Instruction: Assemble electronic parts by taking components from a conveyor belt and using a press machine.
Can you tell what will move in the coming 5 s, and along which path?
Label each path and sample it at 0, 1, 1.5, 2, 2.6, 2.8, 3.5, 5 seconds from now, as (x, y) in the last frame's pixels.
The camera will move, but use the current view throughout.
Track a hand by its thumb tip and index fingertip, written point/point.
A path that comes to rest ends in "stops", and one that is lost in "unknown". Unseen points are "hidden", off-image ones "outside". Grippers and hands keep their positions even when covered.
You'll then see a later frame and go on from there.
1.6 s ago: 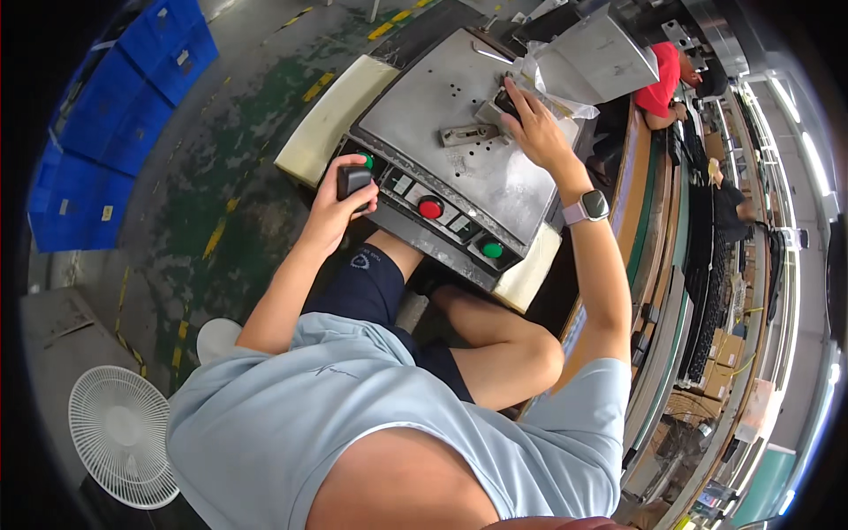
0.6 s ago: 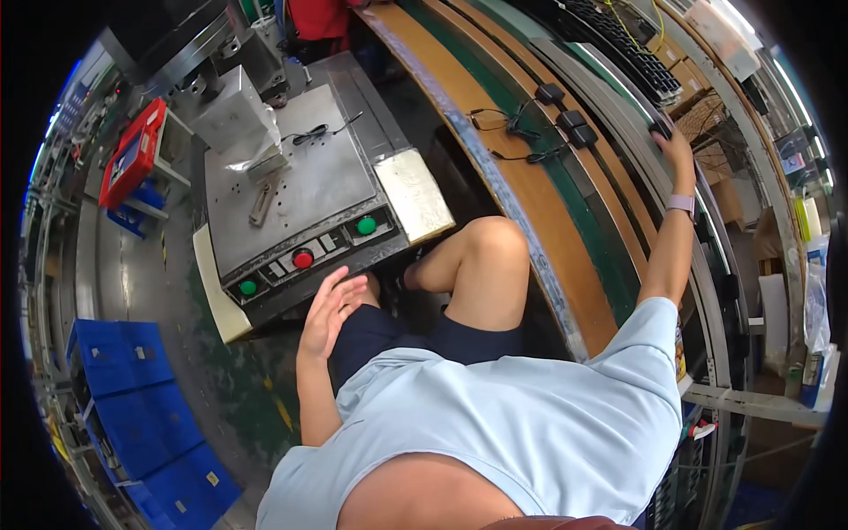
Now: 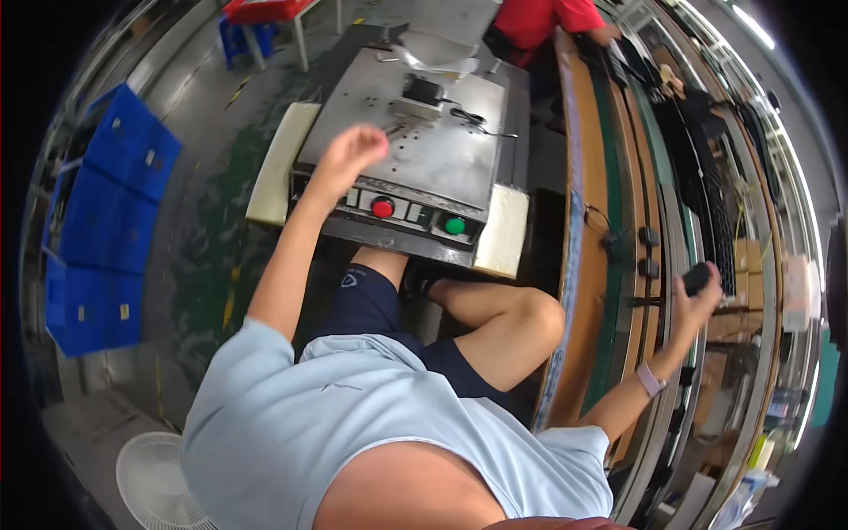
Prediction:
black power adapter with cord: (423, 91) (305, 207) (435, 190) hidden hidden hidden hidden hidden
black power adapter with cord: (697, 278) (419, 92) (419, 92) (419, 92) (419, 92) (416, 91) (309, 215) hidden
black power adapter with cord: (648, 268) (648, 268) (648, 268) (648, 268) (751, 276) (726, 216) (413, 89) (437, 91)
left hand: (385, 153)/(386, 141) (325, 211)/(312, 190) (419, 182)/(426, 146) (377, 241)/(402, 254) (386, 139)/(385, 124) (409, 103)/(410, 73) (326, 214)/(319, 190) (417, 219)/(430, 197)
right hand: (677, 278)/(702, 268) (448, 162)/(427, 103) (432, 229)/(429, 189) (688, 311)/(692, 318) (732, 267)/(751, 258) (713, 219)/(729, 197) (426, 110)/(414, 74) (645, 232)/(664, 232)

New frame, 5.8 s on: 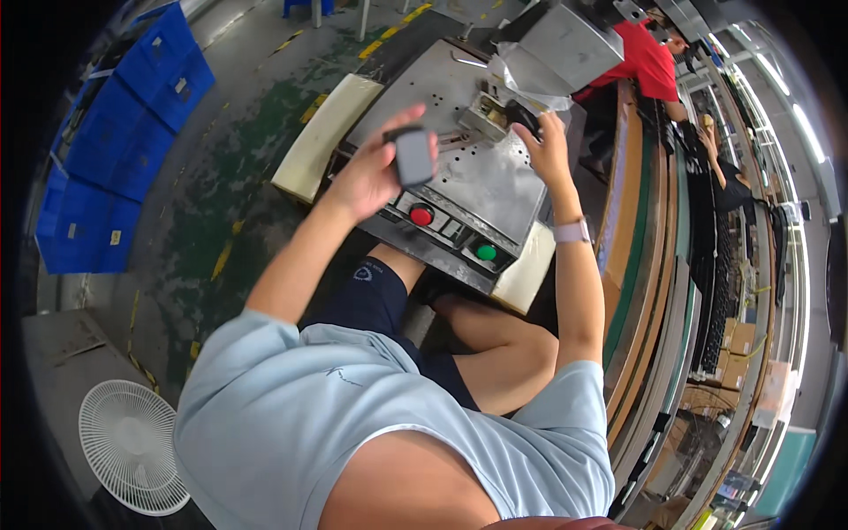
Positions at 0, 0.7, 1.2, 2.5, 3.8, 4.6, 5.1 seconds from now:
black power adapter with cord: (412, 156) (427, 197) (688, 376) (643, 447) hidden hidden hidden
black power adapter with cord: (522, 118) (499, 111) stops
left hand: (393, 149)/(426, 109) (445, 212)/(449, 178) (398, 280)/(406, 259) (392, 327)/(392, 322) (398, 318)/(402, 314) stops
right hand: (522, 125)/(537, 102) (440, 265)/(463, 205) (682, 384)/(685, 390) (636, 454)/(638, 453) unknown

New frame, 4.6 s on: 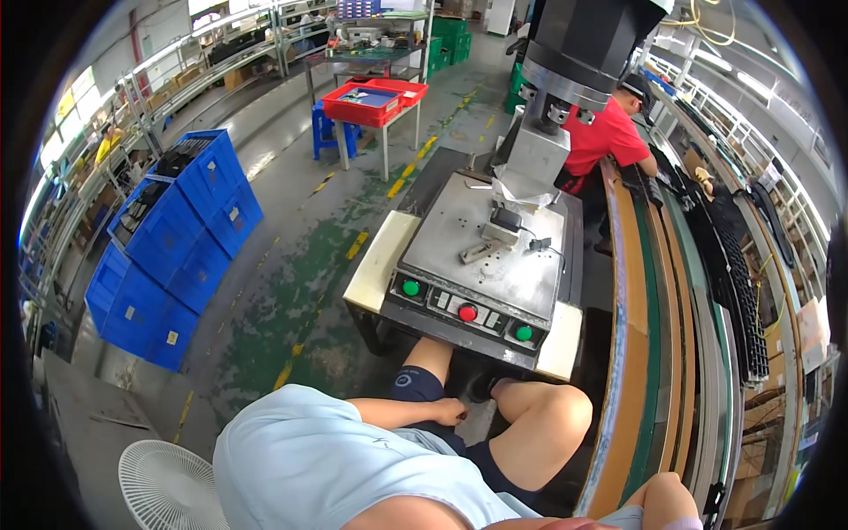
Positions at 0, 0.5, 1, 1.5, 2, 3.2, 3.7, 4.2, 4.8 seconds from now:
black power adapter with cord: hidden hidden hidden hidden hidden (683, 298) (678, 438) (762, 399) (643, 251)
left hand: (455, 424)/(458, 422) (456, 425)/(458, 422) (487, 418)/(493, 413) outside/(114, 492) unknown

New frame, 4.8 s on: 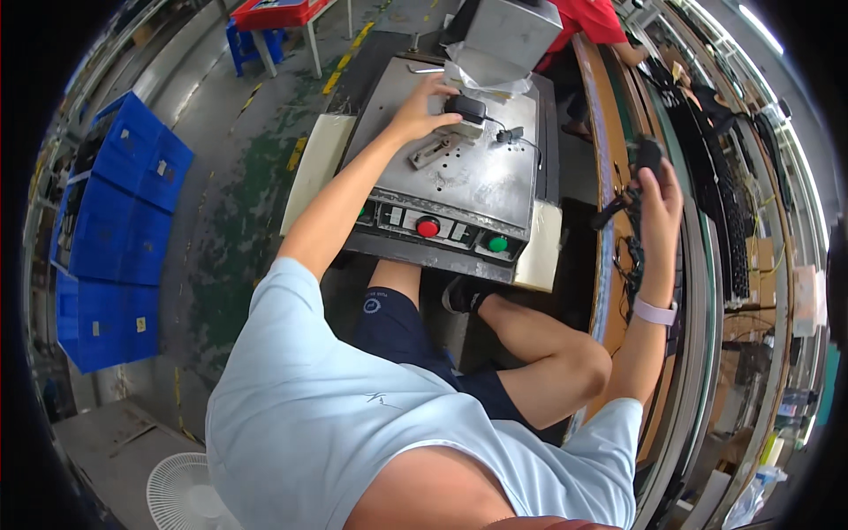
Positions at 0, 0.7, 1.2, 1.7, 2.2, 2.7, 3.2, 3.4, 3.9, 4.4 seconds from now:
black power adapter with cord: (465, 109) (344, 229) (464, 214) (701, 386) hidden hidden hidden hidden hidden hidden
black power adapter with cord: (649, 160) (463, 110) (490, 121) (490, 121) (490, 121) (446, 114) (346, 235) (348, 216) (690, 244) hidden
black power adapter with cord: (669, 344) (669, 344) (669, 344) (669, 344) (692, 357) (589, 145) (466, 108) (467, 106) hidden hidden
left hand: (453, 116)/(438, 80) (361, 232)/(351, 210) (461, 218)/(462, 182) (462, 312)/(473, 294) (451, 190)/(454, 181) (435, 122)/(438, 86) (366, 238)/(354, 217) (365, 225)/(356, 206) (472, 259)/(484, 239) (446, 229)/(454, 223)
right hand: (642, 171)/(645, 155) (468, 140)/(460, 97) (456, 268)/(460, 212) (704, 372)/(711, 376) (677, 346)/(699, 345) (582, 161)/(590, 137) (480, 165)/(467, 118) (501, 250)/(491, 186) (677, 266)/(688, 256) (656, 318)/(675, 326)

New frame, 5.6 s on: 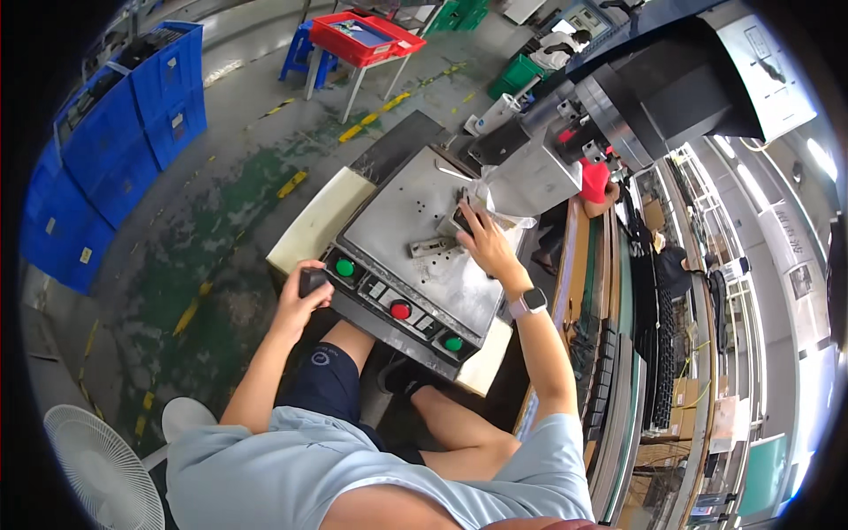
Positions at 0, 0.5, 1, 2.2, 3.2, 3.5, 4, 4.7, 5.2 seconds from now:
black power adapter with cord: (313, 281) (423, 289) (624, 458) hidden hidden hidden hidden hidden hidden
black power adapter with cord: (465, 219) (477, 230) hidden (367, 267) (628, 375) hidden hidden hidden hidden
black power adapter with cord: (593, 427) (593, 427) (593, 427) (481, 221) (472, 236) (467, 226) (462, 215) (340, 282) (497, 322)
black power adapter with cord: (596, 413) (596, 413) (596, 413) (596, 413) (596, 413) (596, 413) (657, 364) (464, 217) (460, 216)
left hand: (324, 288)/(321, 264) (427, 291)/(435, 265) (365, 340)/(371, 358) (356, 267)/(371, 230) (436, 355)/(451, 336) (375, 345)/(382, 337) (445, 218)/(460, 185) (344, 291)/(337, 269) (475, 312)/(476, 273)
right hand: (460, 241)/(465, 207) (425, 326)/(441, 281) (621, 441)/(626, 444) (475, 237)/(483, 214) (612, 389)/(625, 384) (611, 428)/(617, 439) (642, 366)/(669, 350) (461, 244)/(468, 206) (455, 337)/(450, 320)

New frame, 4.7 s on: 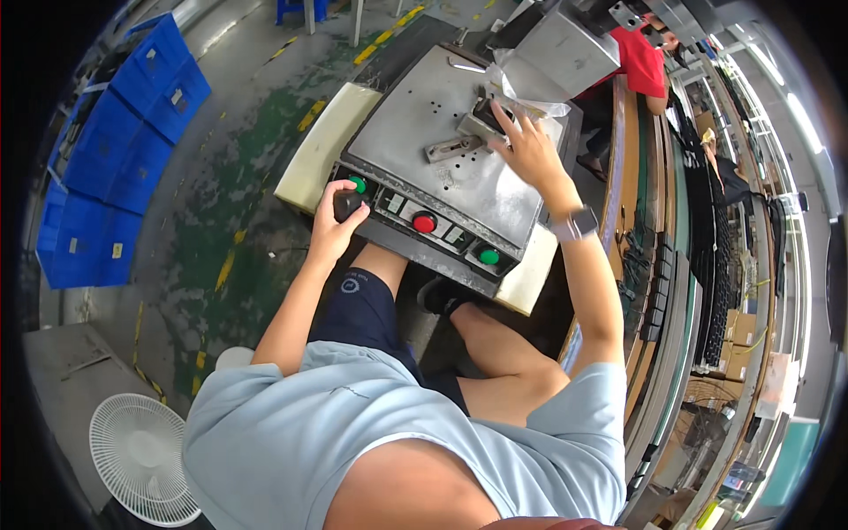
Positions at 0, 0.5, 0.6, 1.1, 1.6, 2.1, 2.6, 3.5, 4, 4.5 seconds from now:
black power adapter with cord: (347, 204) (529, 239) (587, 249) hidden hidden hidden hidden hidden hidden hidden
black power adapter with cord: (494, 117) (490, 116) (490, 116) (490, 116) (490, 116) (431, 145) (348, 190) hidden hidden hidden
black power adapter with cord: (652, 333) (652, 333) (652, 333) (652, 333) (721, 317) (532, 129) (495, 116) (495, 116) (495, 116) (440, 133)
black power adapter with cord: (656, 317) (656, 317) (656, 317) (656, 317) (656, 317) (656, 317) (656, 317) (656, 317) (710, 312) (554, 132)
left hand: (364, 211)/(355, 189) (508, 225)/(509, 179) (496, 243)/(502, 180) (402, 282)/(412, 264) (455, 111)/(451, 90) (416, 150)/(431, 99) (361, 197)/(355, 174) (411, 289)/(422, 281) (443, 124)/(445, 106) (426, 133)/(447, 92)
right hand: (495, 147)/(497, 104) (484, 256)/(479, 235) (553, 259)/(559, 249) (663, 368)/(670, 382) (705, 310)/(732, 298) (525, 142)/(536, 118) (493, 255)/(491, 188) (666, 390)/(668, 401) (696, 306)/(722, 300) (544, 148)/(558, 126)

